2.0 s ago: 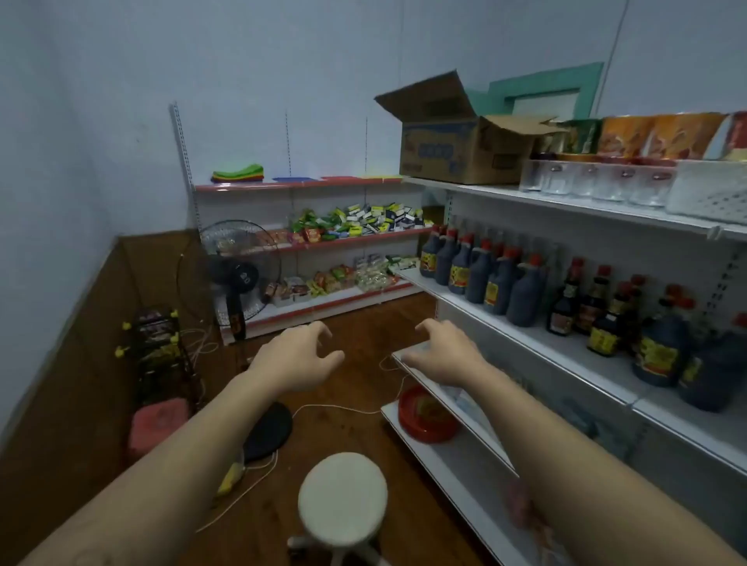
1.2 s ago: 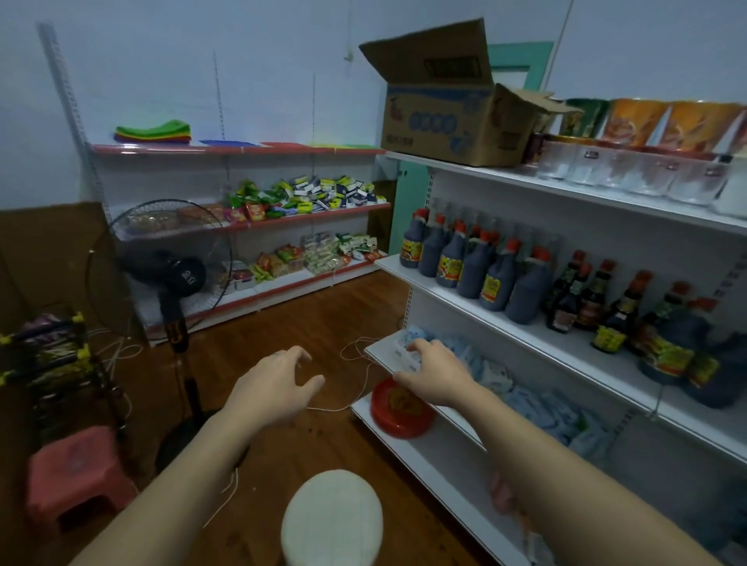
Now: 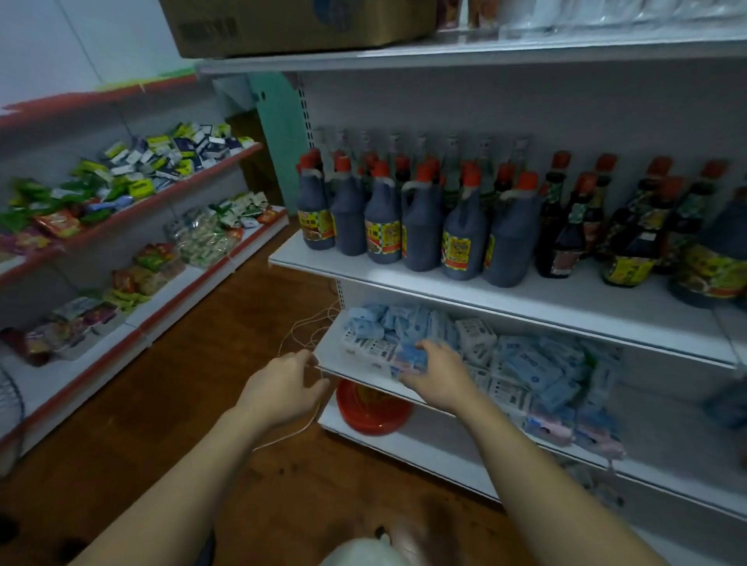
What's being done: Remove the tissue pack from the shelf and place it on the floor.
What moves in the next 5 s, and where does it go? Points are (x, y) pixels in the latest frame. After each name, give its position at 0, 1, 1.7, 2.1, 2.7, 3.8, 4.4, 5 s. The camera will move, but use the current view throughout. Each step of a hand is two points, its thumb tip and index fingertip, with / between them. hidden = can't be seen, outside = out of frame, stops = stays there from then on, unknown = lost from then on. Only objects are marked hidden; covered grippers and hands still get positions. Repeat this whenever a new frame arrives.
light blue ZERO wipes pack: hidden hidden (366, 311) (366, 311) (366, 311) (366, 311) (373, 309) (332, 310)
left hand: (332, 376)/(319, 352) (349, 342)/(342, 326) (374, 357)/(367, 346) (361, 372)/(354, 359) (338, 398)/(331, 380) (347, 330)/(347, 319) (380, 313)/(364, 305) (339, 317)/(328, 304)
right hand: (398, 376)/(414, 347) (409, 357)/(424, 341) (403, 353)/(410, 335) (388, 356)/(392, 336) (366, 393)/(375, 368) (360, 341)/(369, 326) (355, 332)/(369, 319) (360, 329)/(368, 321)

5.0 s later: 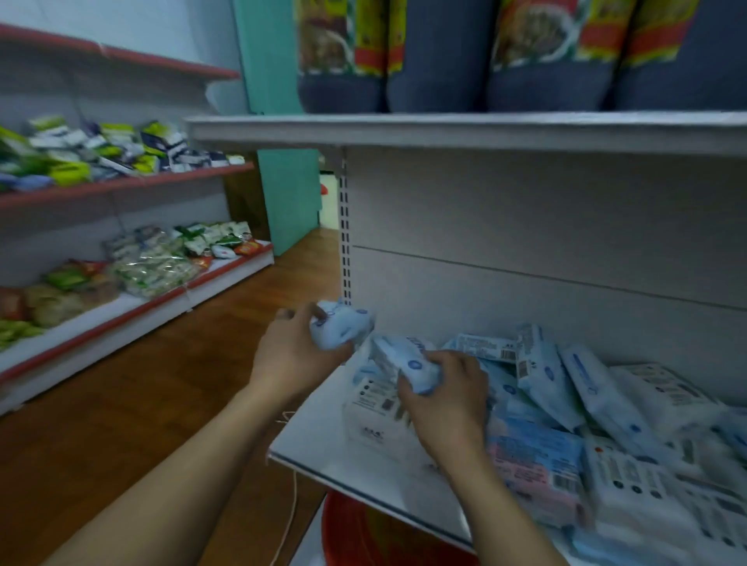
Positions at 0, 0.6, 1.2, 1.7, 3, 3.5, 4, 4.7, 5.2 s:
light blue ZERO wipes pack: (338, 326) outside outside outside outside stops
light blue ZERO wipes pack: (407, 362) outside outside outside outside stops
white tissue pack: (376, 407) (376, 407) (376, 407) (376, 407) (376, 407) (376, 407) (372, 409) outside outside
white tissue pack: (440, 439) (440, 439) (440, 439) (440, 439) (440, 439) (440, 439) (426, 429) outside outside
left hand: (354, 344)/(328, 314) outside outside outside outside (389, 538)/(367, 484) (373, 440)/(390, 373) outside outside
right hand: (403, 377)/(421, 357) outside outside outside outside (413, 525)/(416, 467) (416, 456)/(431, 393) outside/(357, 523) outside

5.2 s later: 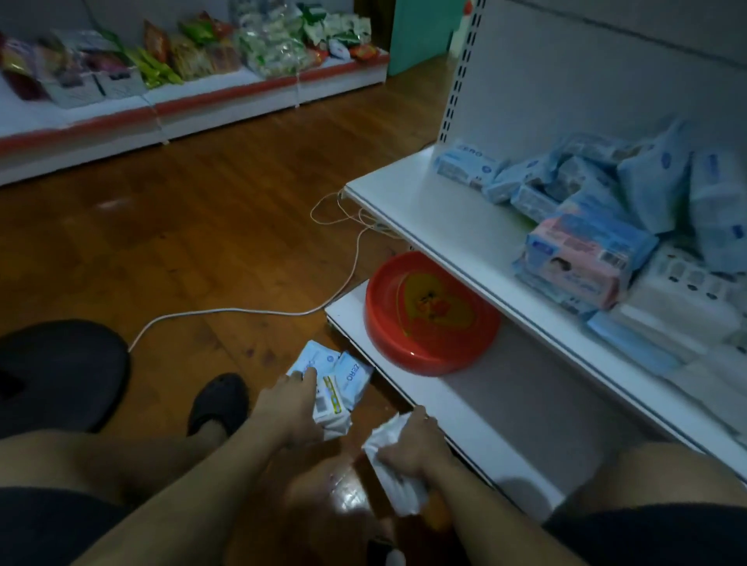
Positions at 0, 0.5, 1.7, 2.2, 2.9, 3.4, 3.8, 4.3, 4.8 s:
white tissue pack: (329, 405) (360, 449) (388, 446) stops
white tissue pack: (397, 461) (408, 480) (422, 458) stops
pink and blue tissue pack: (587, 253) (587, 253) (587, 253) (587, 253) (575, 259) (557, 262) (560, 261) (555, 260) (588, 320)
left hand: (334, 429)/(312, 376) (371, 449)/(338, 433) (550, 407)/(546, 377) outside (596, 302)/(628, 235) (584, 285)/(620, 227) (598, 288)/(631, 231) (589, 299)/(611, 227) (621, 406)/(654, 303)
right hand: (369, 450)/(418, 412) (391, 452)/(426, 467) (555, 428)/(564, 391) outside outside outside outside outside outside

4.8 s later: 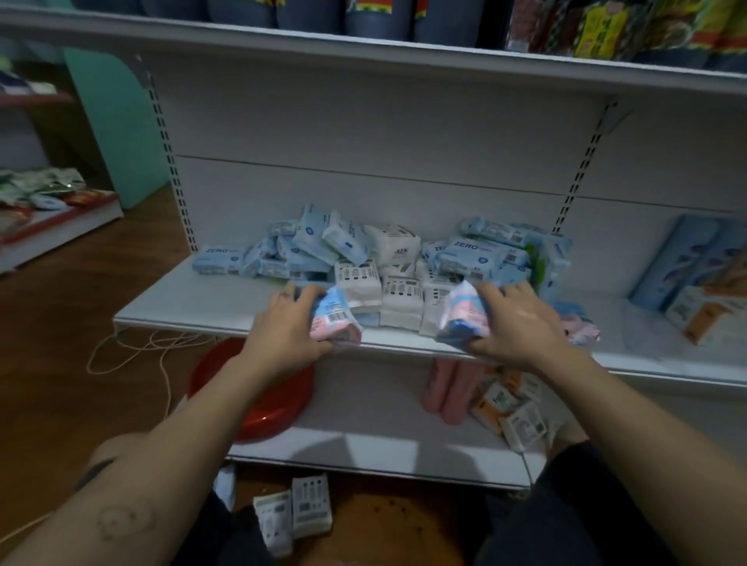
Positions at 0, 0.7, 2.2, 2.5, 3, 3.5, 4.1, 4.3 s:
pink and blue tissue pack: (329, 317) (355, 500) (380, 535) stops
pink and blue tissue pack: (469, 315) (408, 505) (419, 512) stops
white tissue pack: (402, 302) (402, 302) (402, 302) (402, 302) (407, 303) (408, 308) (427, 323) (414, 346)
white tissue pack: (437, 308) (437, 308) (437, 308) (437, 308) (450, 311) (457, 324) (472, 334) (460, 347)
left hand: (337, 345)/(324, 290) (366, 493)/(335, 467) (426, 382)/(413, 363) (429, 353)/(419, 328) (407, 319)/(416, 278) (426, 329)/(422, 287) (448, 337)/(421, 298) (436, 363)/(403, 320)
right hand: (458, 340)/(477, 287) (393, 492)/(421, 482) (444, 375)/(444, 353) (473, 352)/(474, 328) (454, 328)/(459, 286) (460, 338)/(474, 307) (477, 349)/(492, 317) (466, 368)/(481, 334)

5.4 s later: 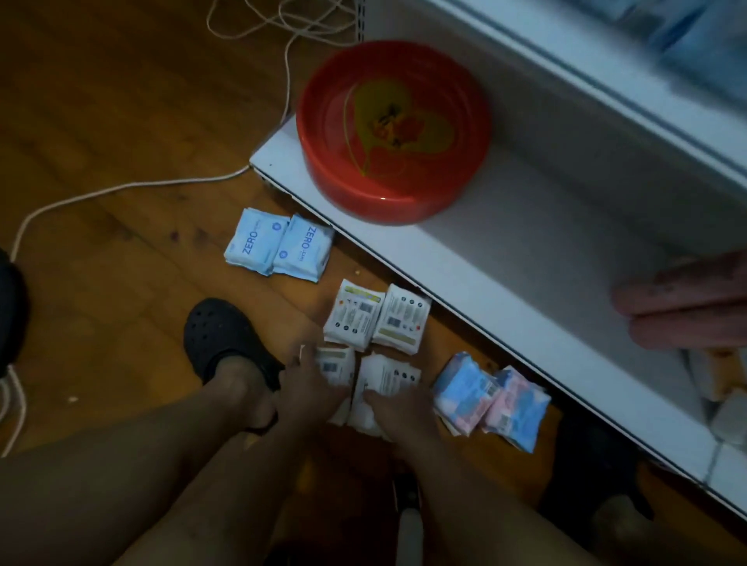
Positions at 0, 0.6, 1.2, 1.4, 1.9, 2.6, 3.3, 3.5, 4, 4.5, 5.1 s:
white tissue pack: (331, 376) (348, 304) (349, 305) (347, 309) (344, 341) (345, 339) (362, 283) (357, 283) (353, 278) stops
white tissue pack: (385, 391) (405, 329) (403, 316) (401, 317) (386, 313) (392, 312) (392, 327) (387, 330) (392, 325) stops
left hand: (350, 387)/(311, 348) (364, 317)/(328, 273) (361, 307)/(351, 292) (357, 315)/(357, 306) (362, 338)/(359, 331) (359, 332)/(359, 331) (376, 286)/(364, 281) (366, 284)/(342, 271) (486, 273)/(461, 190) outside outside
right hand: (354, 392)/(394, 383) (381, 328)/(431, 334) (381, 307)/(397, 317) (376, 317)/(395, 314) (365, 306)/(395, 307) (385, 317)/(399, 313) (397, 320)/(393, 325) (397, 315)/(399, 329) (516, 291)/(561, 233) outside unknown

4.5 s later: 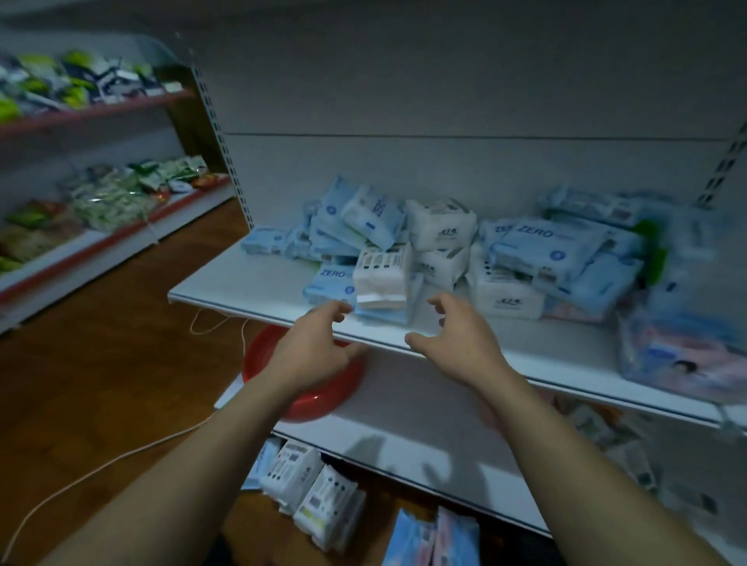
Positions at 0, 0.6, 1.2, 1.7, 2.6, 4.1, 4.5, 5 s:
light blue ZERO wipes pack: (337, 211) (335, 203) (221, 229) (139, 461) (208, 463) hidden hidden (160, 453)
light blue ZERO wipes pack: (373, 216) (374, 215) (276, 215) (214, 449) (224, 438) hidden hidden (170, 424)
light blue ZERO wipes pack: (331, 284) (331, 284) (331, 284) (331, 284) hidden (341, 284) (316, 279) (147, 394)
light blue wipes pack with green label: (330, 239) (330, 239) hidden hidden hidden (324, 228) (301, 218) (201, 350)
left hand: (368, 344)/(353, 306) (335, 212)/(320, 186) (210, 235)/(195, 218) (136, 458)/(120, 457) (207, 447)/(201, 438) (338, 292)/(326, 291) (300, 289)/(289, 274) (136, 387)/(134, 383)
right hand: (405, 333)/(427, 297) (361, 232)/(388, 194) (253, 237)/(275, 219) (192, 446)/(220, 437) (229, 434)/(244, 411) (320, 246)/(333, 218) (313, 220)/(318, 215) (213, 353)/(216, 346)

